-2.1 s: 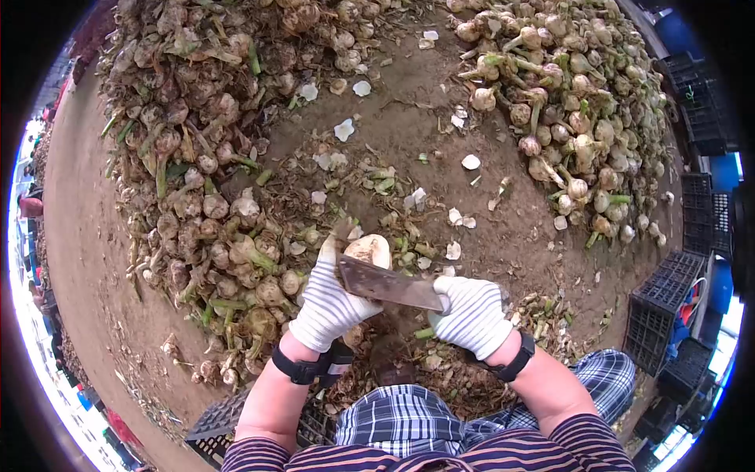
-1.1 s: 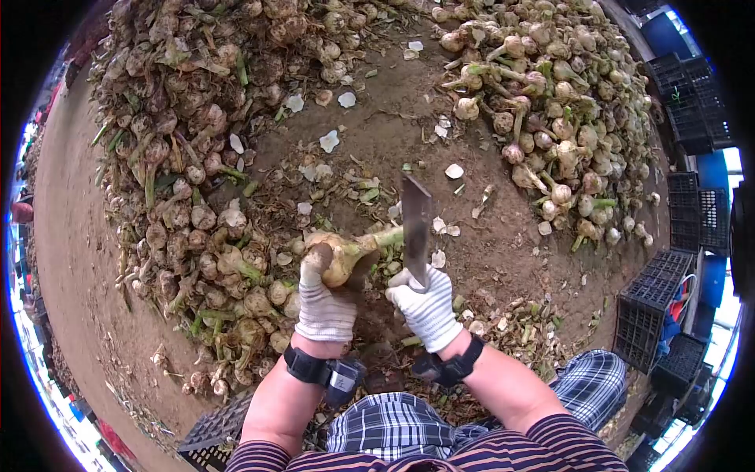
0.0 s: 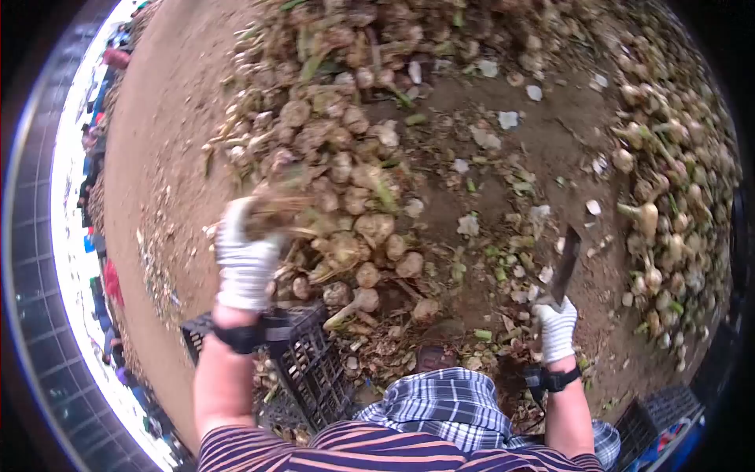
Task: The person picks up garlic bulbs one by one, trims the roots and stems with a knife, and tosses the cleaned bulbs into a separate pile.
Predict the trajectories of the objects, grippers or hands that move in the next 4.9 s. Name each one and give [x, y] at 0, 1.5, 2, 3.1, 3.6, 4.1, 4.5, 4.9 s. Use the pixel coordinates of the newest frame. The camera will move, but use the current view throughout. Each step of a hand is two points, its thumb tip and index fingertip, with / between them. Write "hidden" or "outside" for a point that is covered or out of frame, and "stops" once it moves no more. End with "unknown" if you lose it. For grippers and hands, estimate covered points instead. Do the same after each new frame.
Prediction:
cleaver knife: [565, 267] [552, 268] [472, 275] [538, 281] [533, 301] [525, 291] [543, 274] [484, 276]
garlic bulb: [425, 310] [438, 286] [472, 243] [499, 269] [489, 277] [508, 211] hidden hidden
garlic bulb: [271, 216] [439, 194] [439, 194] [439, 194] [439, 194] [441, 197] [443, 199] [491, 243]
left hand: [273, 231]/[266, 207] [430, 310]/[433, 267] [460, 230]/[475, 237] [511, 300]/[506, 240] [493, 270]/[496, 247] [504, 186]/[502, 162] [432, 216]/[449, 178] [474, 207]/[498, 232]
right hand: [536, 308]/[540, 305] [531, 310]/[534, 303] [508, 296]/[514, 296] [548, 310]/[549, 307] [528, 312]/[529, 306] [527, 331]/[528, 331] [535, 313]/[536, 314] [521, 300]/[523, 296]

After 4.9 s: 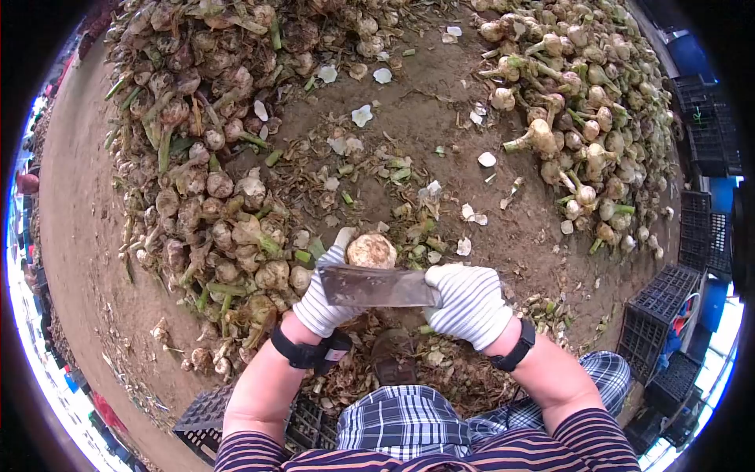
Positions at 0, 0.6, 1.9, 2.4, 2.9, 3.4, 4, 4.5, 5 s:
cleaver knife: [380, 288] [456, 244] [449, 245] [519, 179] [446, 218] [355, 265] [341, 243] [451, 260] [377, 285]
garlic bulb: [372, 254] [356, 242] hidden hidden hidden hidden hidden hidden hidden
small garlic bulb: [300, 278] hidden hidden hidden [231, 198] [190, 235] [178, 250] [300, 238] [357, 257]
left hand: [341, 226]/[378, 237] [387, 269]/[349, 213] [304, 279]/[312, 275] [300, 285]/[311, 268] [200, 200]/[235, 190] [174, 248]/[200, 224] [165, 263]/[182, 235] [318, 254]/[299, 215] [382, 290]/[361, 246]
right hand: [429, 295]/[431, 289] [473, 276]/[475, 275] [455, 294]/[456, 291] [513, 219]/[528, 209] [431, 258]/[415, 245] [413, 235]/[384, 223] [396, 239]/[369, 221] [471, 267]/[464, 244] [438, 310]/[431, 293]

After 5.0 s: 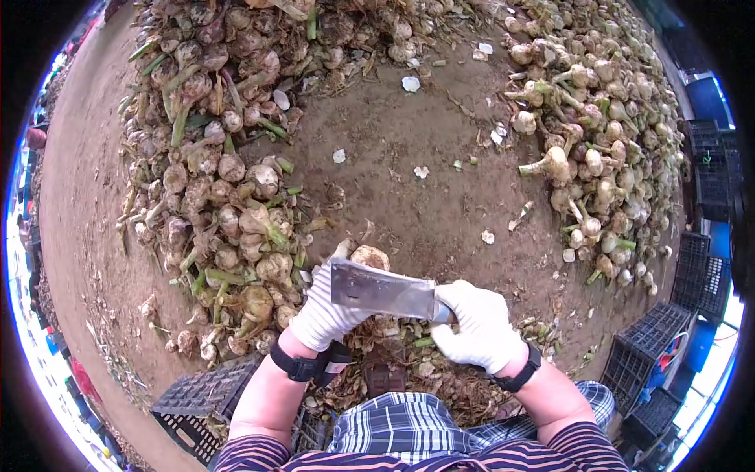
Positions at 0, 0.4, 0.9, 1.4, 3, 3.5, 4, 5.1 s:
cleaver knife: [386, 291] [374, 313] [456, 274] [427, 274] [395, 297] [454, 273] [387, 298] [469, 284]
small garlic bulb: [369, 261] [384, 280] [391, 290] [385, 301] hidden hidden hidden hidden
large garlic bulb: [262, 181] [262, 181] [262, 181] [262, 181] [383, 259] [393, 333] [387, 262] [432, 313]
left hand: [390, 297]/[372, 250] [404, 297]/[376, 263] [416, 315]/[394, 268] [395, 298]/[396, 267] [399, 278]/[390, 242] [410, 328]/[417, 281] [404, 317]/[398, 267] [444, 342]/[442, 279]
right hand: [444, 323]/[438, 305] [422, 326]/[425, 314] [474, 296]/[479, 297] [443, 313]/[442, 309] [439, 310]/[441, 303] [472, 305]/[476, 299] [440, 306]/[440, 299] [477, 294]/[480, 289]

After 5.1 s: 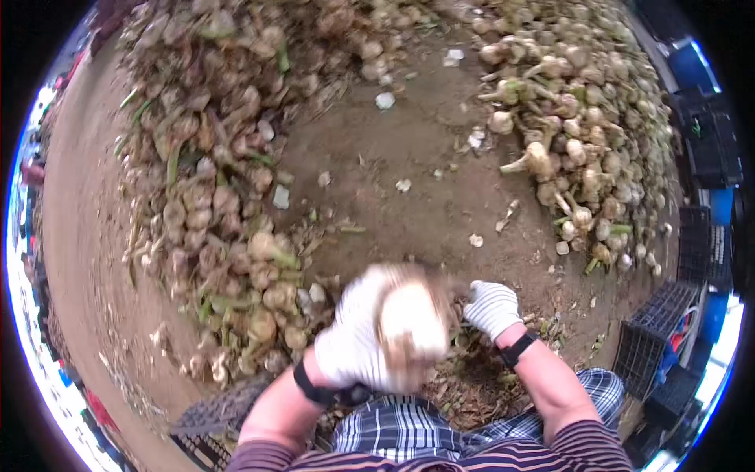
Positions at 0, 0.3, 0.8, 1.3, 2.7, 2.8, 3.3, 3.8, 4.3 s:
cleaver knife: [460, 288] [483, 231] [417, 304] [488, 269] [387, 300] [379, 301] [439, 265] [421, 290] [455, 261]
large garlic bulb: [412, 319] [352, 239] [351, 224] hidden hidden hidden hidden hidden hidden
small garlic bulb: [261, 179] [261, 179] [261, 179] hidden [392, 270] [395, 273] [368, 258] [389, 296] [643, 171]
left hand: [424, 345]/[415, 286] [355, 248]/[351, 220] [350, 247]/[357, 210] [264, 199]/[255, 176] [410, 286]/[393, 253] [416, 292]/[393, 257] [376, 277]/[373, 254] [403, 309]/[407, 294] [313, 229]/[285, 197]
right hand: [469, 297]/[472, 292] [460, 281]/[462, 282] [411, 346]/[412, 344] [464, 313]/[469, 311] [431, 314]/[439, 308] [429, 313]/[436, 306] [447, 307]/[447, 309] [448, 315]/[448, 307] [462, 305]/[463, 304]

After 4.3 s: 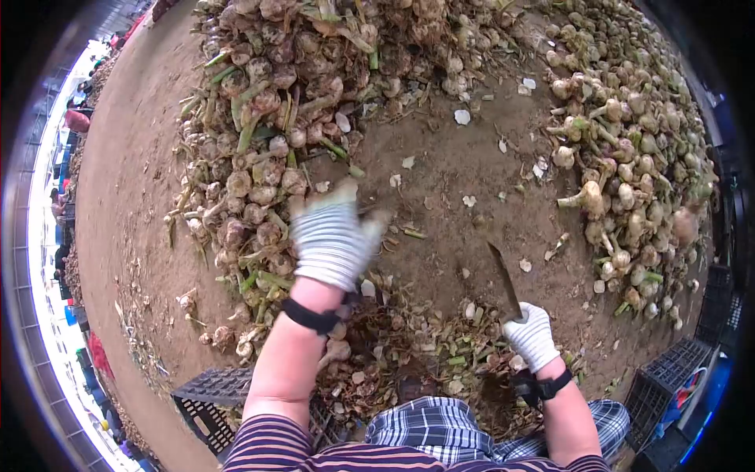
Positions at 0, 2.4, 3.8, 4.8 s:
cleaver knife: [506, 281] [503, 307] [456, 305] [501, 275]
left hand: [394, 226]/[369, 190] [442, 306]/[413, 234] [428, 294]/[416, 253] [437, 306]/[411, 239]
right hand: [505, 323]/[506, 322] [500, 311]/[504, 313] [490, 326]/[494, 321] [511, 309]/[514, 309]

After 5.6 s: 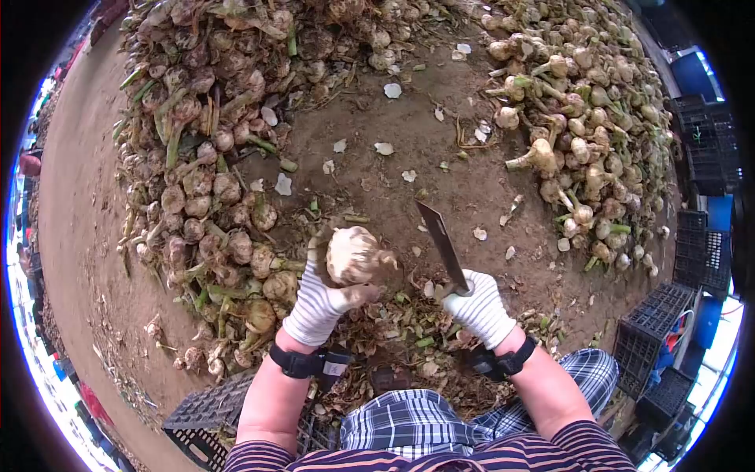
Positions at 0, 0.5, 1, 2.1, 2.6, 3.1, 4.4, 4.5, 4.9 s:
cleaver knife: [442, 247] [410, 289] [465, 256] [357, 309] [413, 272] [427, 273] [436, 254] [455, 251] [413, 273]
garlic bulb: [353, 256] [334, 271] [594, 124] hidden hidden hidden hidden hidden hidden
garlic bulb: hidden hidden hidden [362, 276] [354, 273] [386, 324] [554, 217] [633, 187] hidden
left hand: [372, 290]/[344, 225] [323, 272]/[348, 254] [262, 258]/[232, 220] [386, 295]/[359, 260] [386, 291]/[349, 245] [406, 332]/[405, 309] [405, 217]/[395, 139] [325, 215]/[322, 159] [341, 253]/[330, 208]
right hand: [444, 293]/[444, 295] [422, 335]/[428, 339] [453, 309]/[456, 305] [404, 317]/[412, 309] [446, 297]/[449, 293] [456, 308]/[459, 300] [453, 298]/[454, 294] [463, 298]/[466, 294] [445, 295]/[447, 291]

